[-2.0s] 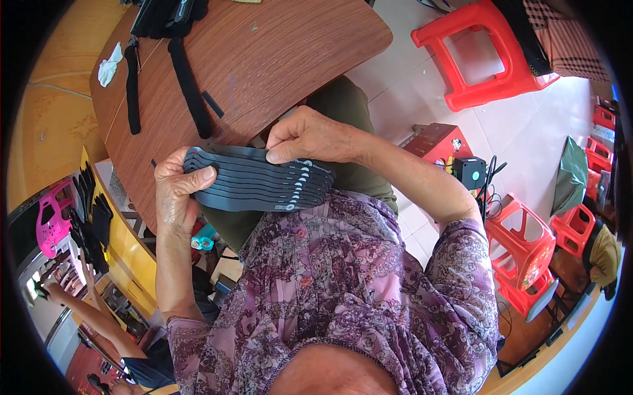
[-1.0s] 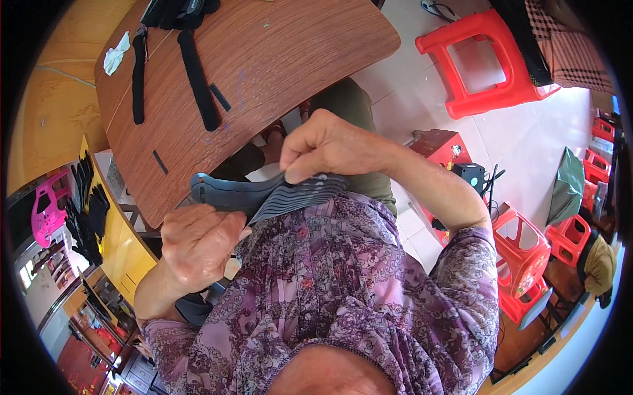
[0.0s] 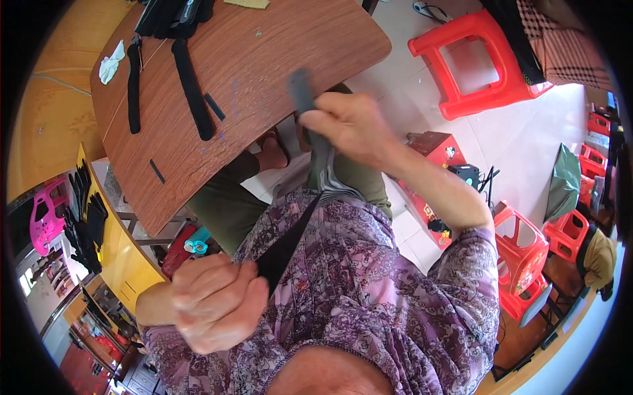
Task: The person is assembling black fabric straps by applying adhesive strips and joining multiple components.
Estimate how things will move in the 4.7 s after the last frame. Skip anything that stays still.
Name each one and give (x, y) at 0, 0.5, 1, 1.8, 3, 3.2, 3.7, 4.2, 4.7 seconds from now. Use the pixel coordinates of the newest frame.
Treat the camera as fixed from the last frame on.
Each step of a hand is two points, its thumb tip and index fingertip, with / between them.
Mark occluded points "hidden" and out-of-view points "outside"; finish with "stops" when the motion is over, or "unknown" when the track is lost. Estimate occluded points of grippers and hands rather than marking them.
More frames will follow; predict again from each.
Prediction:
stack of overlapping black straps: (287, 247) (280, 114) (284, 80) (279, 75) stops
pair of black straps with white logo: (318, 143) (429, 93) (389, 86) (319, 128) (267, 156) (280, 138) (283, 110) stops
left hand: (264, 293)/(263, 286) (221, 110)/(211, 100) (247, 69)/(233, 53) (263, 101)/(257, 83) (214, 155)/(214, 147) (211, 147)/(210, 140) (229, 120)/(208, 102) (227, 117)/(220, 100) (227, 115)/(221, 101)
right hand: (303, 124)/(316, 128) (430, 58)/(427, 67) (385, 61)/(377, 67) (306, 112)/(307, 117) (321, 166)/(304, 144) (345, 148)/(337, 136) (348, 105)/(347, 96) (347, 98)/(347, 94) (348, 105)/(347, 102)

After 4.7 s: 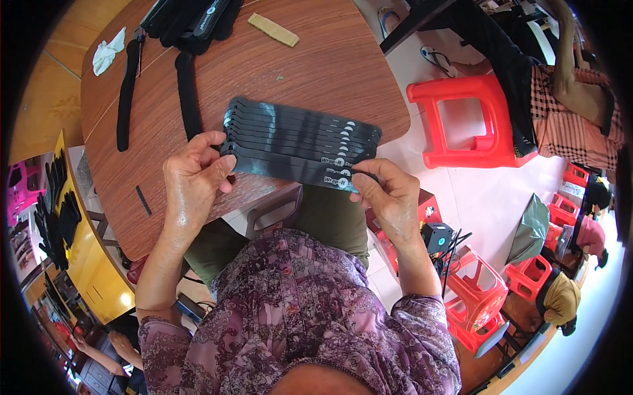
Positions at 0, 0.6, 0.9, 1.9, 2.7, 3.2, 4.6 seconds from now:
left hand: (230, 158)/(225, 139) (232, 160)/(227, 141) (232, 158)/(228, 140) (233, 160)/(233, 140) (240, 170)/(228, 148) (247, 178)/(250, 147) (272, 179)/(268, 143)
right hand: (357, 176)/(355, 170) (363, 170)/(361, 163) (365, 168)/(358, 161) (363, 182)/(367, 178) (339, 191)/(347, 165) (333, 190)/(338, 165) (313, 193)/(330, 185)

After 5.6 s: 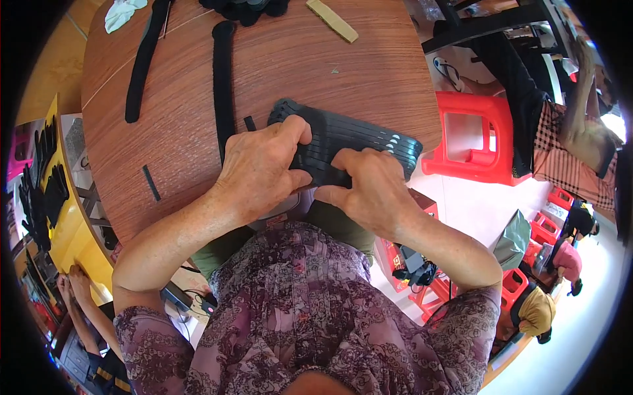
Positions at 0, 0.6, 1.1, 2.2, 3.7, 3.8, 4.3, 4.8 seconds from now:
pair of black straps with white logo: (325, 175) (317, 174) (316, 171) (321, 173) (330, 240) (285, 248) (320, 192) (311, 181)
left hand: (307, 177)/(300, 140) (295, 177)/(299, 141) (289, 177)/(291, 149) (298, 179)/(312, 145) (321, 151)/(316, 132) (327, 148)/(309, 138) (301, 188)/(286, 177) (267, 194)/(256, 189)
right hand: (328, 190)/(344, 175) (329, 200)/(357, 185) (327, 191)/(343, 182) (325, 189)/(327, 170) (288, 286)/(286, 285) (299, 263)/(303, 260) (332, 203)/(335, 196) (350, 176)/(354, 169)

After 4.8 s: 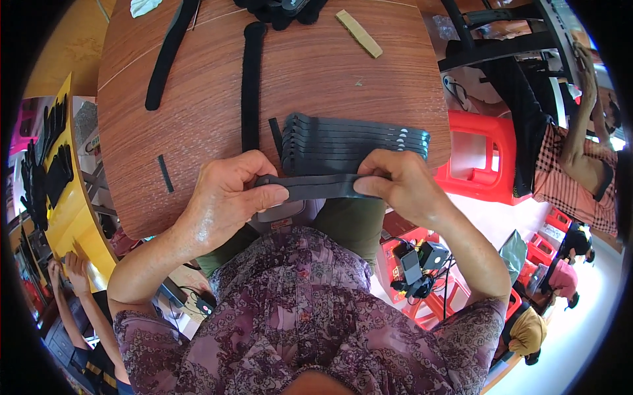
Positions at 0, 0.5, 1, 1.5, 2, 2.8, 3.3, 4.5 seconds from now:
pair of black straps with white logo: (324, 186) (340, 179) (343, 179) (342, 180) (342, 183) stops
left hand: (282, 194)/(271, 189) (290, 181)/(279, 148) (289, 182)/(283, 148) (288, 183)/(275, 160) (289, 189)/(278, 159) (283, 194)/(287, 126) (284, 189)/(286, 129) (284, 186)/(286, 128)
right hand: (361, 184)/(365, 178) (379, 184)/(383, 178) (381, 180)/(384, 176) (381, 180)/(386, 178) (381, 184)/(384, 180) (384, 190)/(386, 186) stops

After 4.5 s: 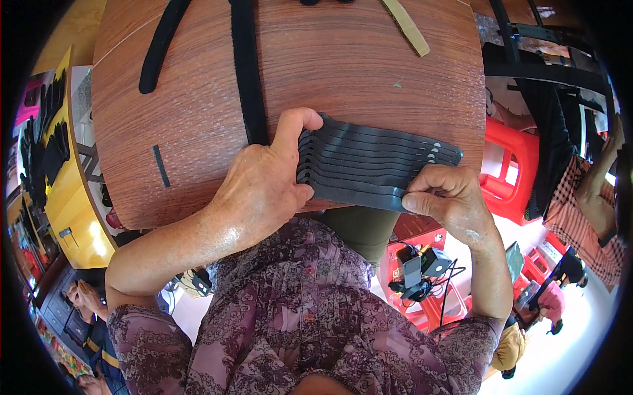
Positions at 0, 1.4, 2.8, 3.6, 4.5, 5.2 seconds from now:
stack of overlapping black straps: (376, 158) (379, 153) (389, 151) (400, 159) (385, 150) (387, 149)
pair of black straps with white logo: (364, 194) (368, 189) (378, 184) (379, 183) (340, 182) hidden
left hand: (300, 185)/(309, 121) (299, 192)/(330, 167) (304, 186)/(370, 175) (296, 182)/(367, 170) (297, 180)/(292, 166) (299, 188)/(288, 186)
right hand: (405, 202)/(411, 199) (406, 193)/(417, 198) (425, 190)/(434, 188) (446, 184)/(452, 186) (349, 183)/(352, 170) (346, 181)/(347, 168)

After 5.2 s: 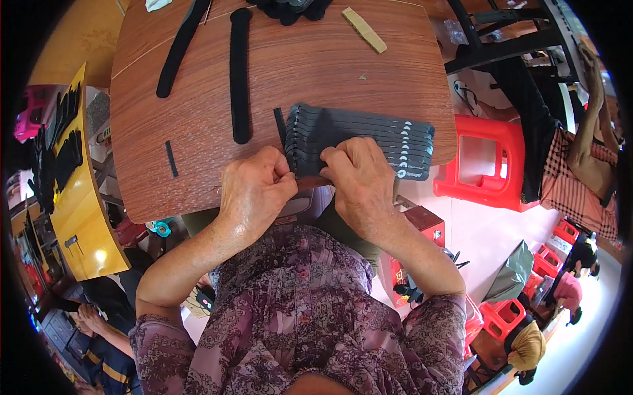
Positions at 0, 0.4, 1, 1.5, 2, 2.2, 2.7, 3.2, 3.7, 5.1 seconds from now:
stack of overlapping black straps: (360, 133) (361, 132) (363, 131) (364, 132) (384, 141) (385, 141) (387, 137) stops
left hand: (289, 180)/(280, 178) (287, 178)/(278, 177) (282, 176)/(274, 174) (283, 171)/(274, 168) (283, 170)/(272, 158) (285, 172)/(273, 164) (286, 169)/(280, 156) stops
right hand: (331, 172)/(329, 157) (325, 169)/(325, 155) (318, 172)/(320, 157) (318, 170)/(320, 156) (299, 137)/(316, 126) (298, 136)/(314, 124) (302, 137)/(317, 129) (300, 137)/(311, 125) (309, 137)/(310, 126) (311, 134)/(312, 126)

